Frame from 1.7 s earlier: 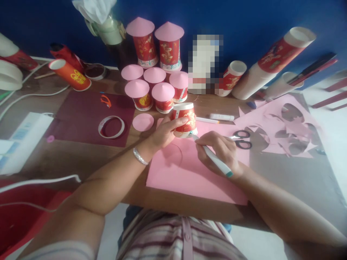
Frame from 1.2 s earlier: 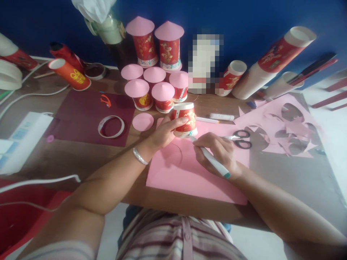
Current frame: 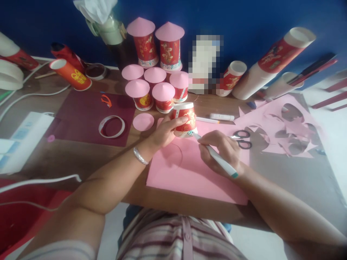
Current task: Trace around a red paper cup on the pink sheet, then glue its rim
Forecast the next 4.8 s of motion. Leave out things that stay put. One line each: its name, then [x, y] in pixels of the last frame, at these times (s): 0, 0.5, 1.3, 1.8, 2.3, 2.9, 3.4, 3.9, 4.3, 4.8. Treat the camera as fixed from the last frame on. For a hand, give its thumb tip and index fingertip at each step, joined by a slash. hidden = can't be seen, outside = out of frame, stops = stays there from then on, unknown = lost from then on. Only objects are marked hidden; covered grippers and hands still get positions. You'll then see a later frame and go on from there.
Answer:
white marker pen with teal end: [219, 158] [215, 162] [215, 160] [216, 162] [215, 162] [209, 162] [208, 161] [211, 159] [213, 161] [212, 163]
left hand: [190, 117]/[193, 115] [189, 115]/[192, 113] [192, 115]/[186, 119] [191, 116]/[185, 120] [192, 116]/[187, 119] [194, 117]/[188, 120] [194, 117]/[187, 120] [193, 117]/[189, 117] stops
right hand: [202, 143]/[199, 145] [199, 145]/[197, 149] [200, 143]/[198, 147] [200, 144]/[197, 148] [199, 145]/[197, 150] [196, 147]/[192, 150] [196, 145]/[192, 149] [199, 143]/[197, 148] [199, 144]/[197, 150] [198, 147]/[195, 151]

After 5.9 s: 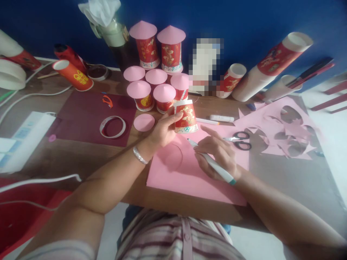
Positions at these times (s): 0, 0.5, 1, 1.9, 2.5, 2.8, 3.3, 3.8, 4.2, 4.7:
white marker pen with teal end: [213, 163] [209, 166] [210, 160] [214, 161] [207, 165] [210, 164] [215, 156] [217, 158] [214, 160] [212, 161]
left hand: [183, 111]/[188, 108] [191, 116]/[192, 113] [193, 117]/[192, 115] [191, 117]/[189, 115] [185, 114]/[190, 111] [190, 118]/[194, 116] [188, 119]/[193, 116] [184, 116]/[189, 112] [186, 116]/[188, 114] [190, 117]/[190, 113]
right hand: [197, 153]/[194, 154] [193, 157]/[191, 158] [195, 149]/[192, 148] [199, 147]/[196, 150] [191, 155]/[190, 157] [194, 154]/[193, 156] [200, 151]/[195, 145] [202, 146]/[201, 142] [199, 148]/[197, 149] [197, 148]/[195, 149]

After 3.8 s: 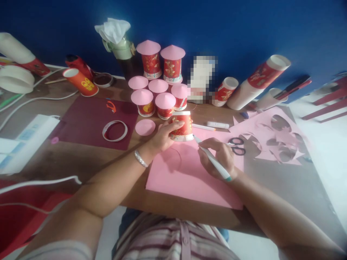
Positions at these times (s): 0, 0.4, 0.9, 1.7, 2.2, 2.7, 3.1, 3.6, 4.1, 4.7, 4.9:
white marker pen with teal end: [213, 160] [211, 163] [209, 164] [209, 163] stops
left hand: [183, 122]/[188, 118] [185, 122]/[187, 121] [188, 123]/[189, 120] [191, 124]/[189, 120] [191, 124]/[189, 120] stops
right hand: [200, 149]/[199, 146] [197, 152]/[195, 152] [195, 152]/[193, 152] stops

